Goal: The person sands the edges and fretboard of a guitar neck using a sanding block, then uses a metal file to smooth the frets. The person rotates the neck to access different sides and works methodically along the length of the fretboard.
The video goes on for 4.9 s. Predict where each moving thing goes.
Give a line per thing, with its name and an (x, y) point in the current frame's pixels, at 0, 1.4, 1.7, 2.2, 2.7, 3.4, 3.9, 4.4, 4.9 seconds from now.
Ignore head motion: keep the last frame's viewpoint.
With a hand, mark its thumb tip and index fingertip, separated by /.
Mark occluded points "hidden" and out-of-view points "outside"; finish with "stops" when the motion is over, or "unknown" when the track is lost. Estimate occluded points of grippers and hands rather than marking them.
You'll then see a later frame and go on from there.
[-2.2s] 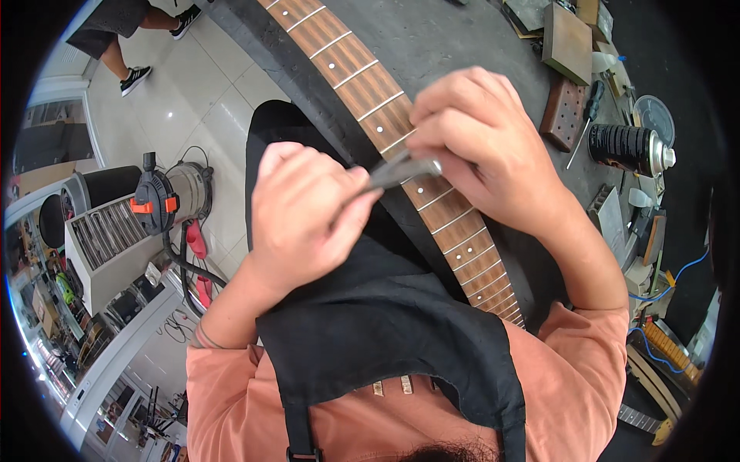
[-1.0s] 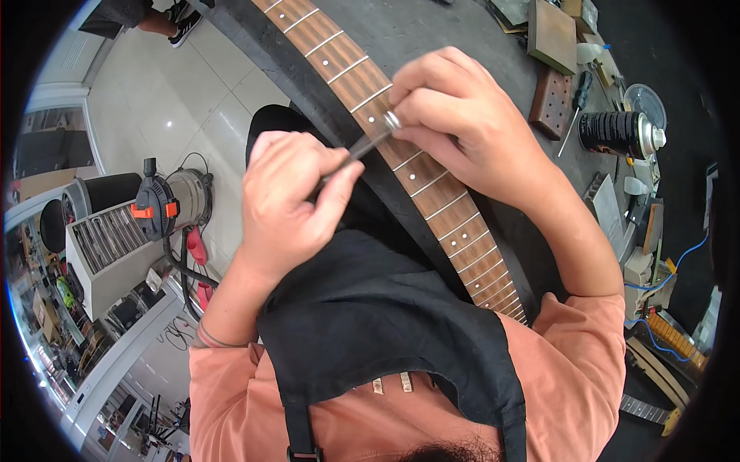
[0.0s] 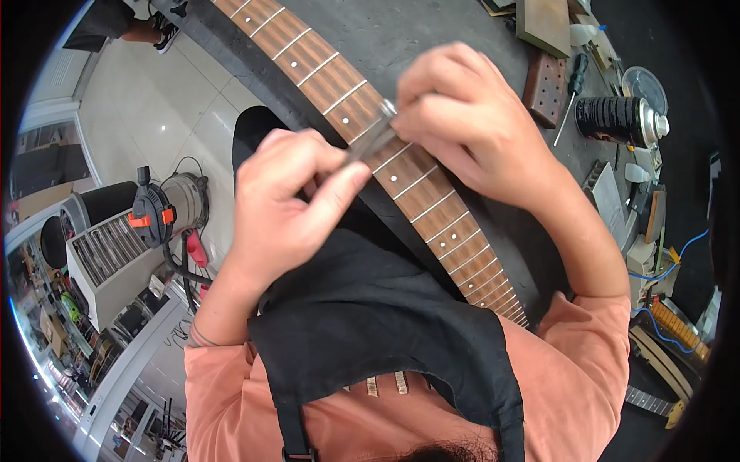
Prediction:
metal feeler gauge tool: (370, 139) (403, 151) (374, 110) (375, 109) (369, 107) (292, 71) (246, 45) (218, 9) (335, 107)
wooden guitar neck with white dots: (392, 171) (392, 171) (392, 171) (392, 171) (392, 171) (383, 156) (362, 122) (362, 107) (355, 105)
left hand: (354, 169)/(338, 170) (382, 175)/(370, 168) (367, 144)/(353, 142) (367, 139)/(353, 138) (359, 133)/(345, 139) (291, 103)/(286, 107) (245, 59)/(259, 63) (213, 18)/(229, 22) (331, 130)/(320, 127)
right hand: (420, 132)/(410, 120) (435, 128)/(439, 116) (429, 108)/(426, 96) (427, 106)/(425, 95) (422, 98)/(421, 81) (413, 178)/(426, 178) (405, 166)/(402, 161) (378, 118)/(374, 118) (387, 102)/(382, 77)

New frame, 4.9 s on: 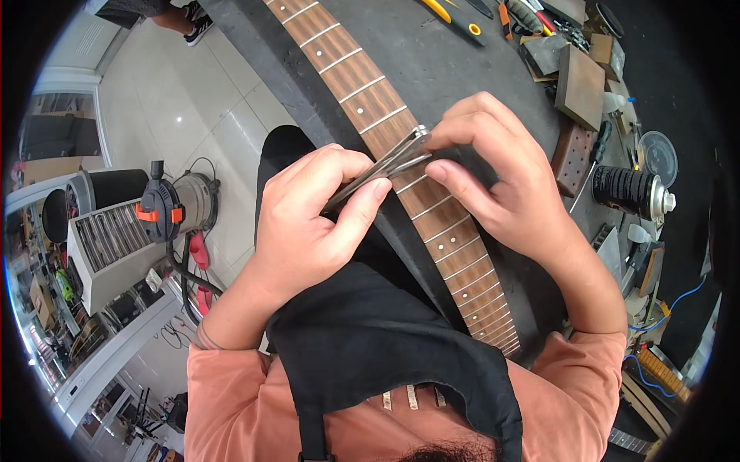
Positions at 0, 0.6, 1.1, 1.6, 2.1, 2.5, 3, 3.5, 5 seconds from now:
metal feeler gauge tool: (387, 163) (408, 200) (388, 175) (376, 153) (392, 171) (406, 182) (411, 173) (385, 133) (419, 156)
left hand: (378, 183)/(370, 180) (379, 208)/(375, 199) (376, 197)/(365, 191) (366, 183)/(355, 176) (370, 192)/(360, 184) (381, 203)/(369, 196) (394, 197)/(379, 192) (381, 162)/(365, 164) (405, 179)/(386, 181)
right hand: (436, 166)/(437, 142) (438, 179)/(435, 169) (429, 166)/(433, 156) (426, 154)/(419, 142) (428, 161)/(425, 150) (449, 161)/(434, 155) (444, 164)/(447, 156) (432, 143)/(440, 132) (456, 155)/(458, 147)

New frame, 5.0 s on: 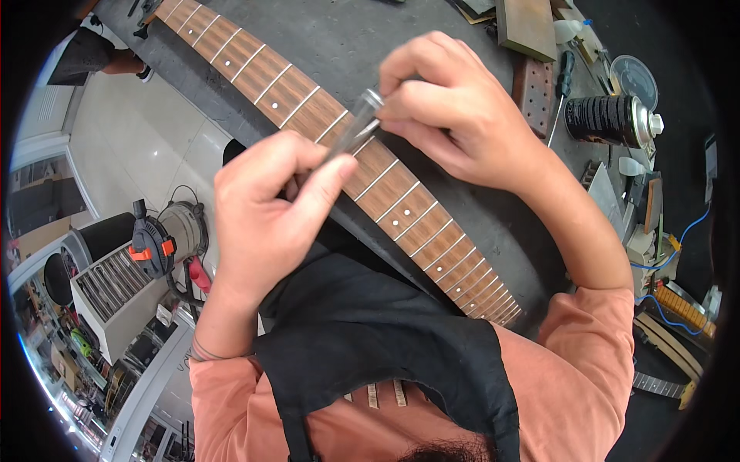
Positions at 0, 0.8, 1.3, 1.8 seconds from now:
left hand: (342, 161)/(321, 168) (347, 171)/(332, 173) (350, 169)/(333, 171) (355, 170)/(338, 168)
right hand: (393, 122)/(389, 112) (395, 139)/(387, 123) (401, 134)/(400, 124) (402, 132)/(403, 125)

